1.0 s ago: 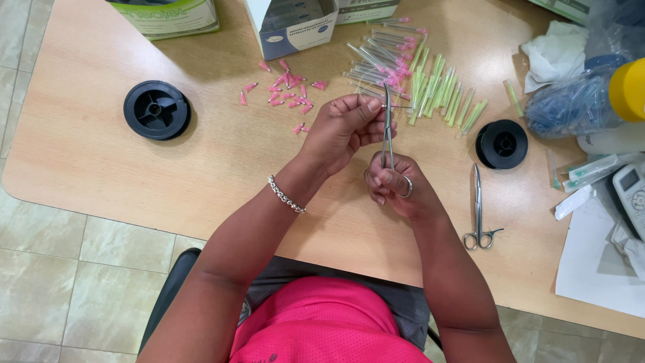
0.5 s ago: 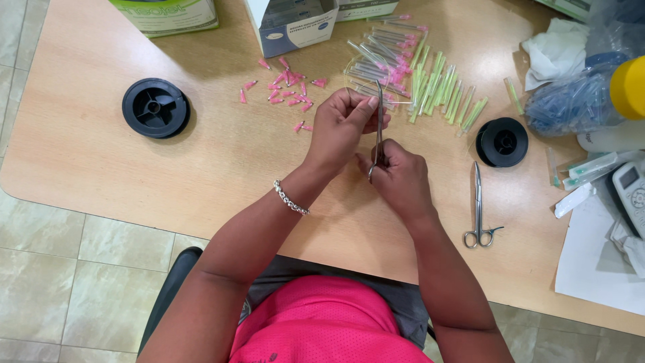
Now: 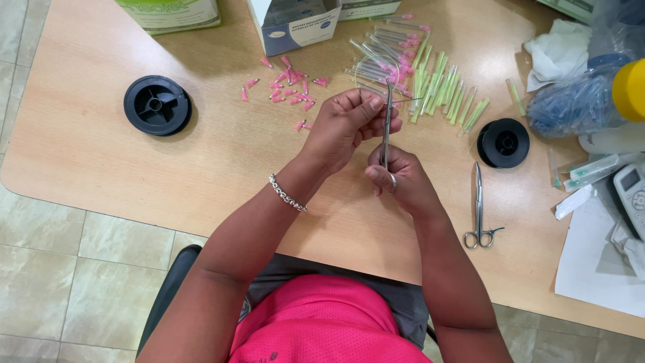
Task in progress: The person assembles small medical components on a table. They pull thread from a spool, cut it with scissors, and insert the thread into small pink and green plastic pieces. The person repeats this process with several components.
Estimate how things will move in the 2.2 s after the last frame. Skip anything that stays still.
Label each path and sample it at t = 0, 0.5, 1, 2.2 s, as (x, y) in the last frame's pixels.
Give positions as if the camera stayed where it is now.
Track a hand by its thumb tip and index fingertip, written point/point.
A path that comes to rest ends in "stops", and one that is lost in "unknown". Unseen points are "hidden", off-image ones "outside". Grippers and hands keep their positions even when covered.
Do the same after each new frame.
metal forceps: (387, 134) (379, 170) (369, 185) (369, 185)
needle with thin yellowish thread: (394, 102) (377, 81) (408, 106) (432, 101)
left hand: (379, 98)/(383, 103) (363, 77)/(371, 79) (389, 103)/(395, 108) (301, 40)/(312, 49)
right hand: (365, 168)/(370, 175) (394, 205)/(398, 160) (394, 197)/(394, 180) (619, 145)/(608, 153)

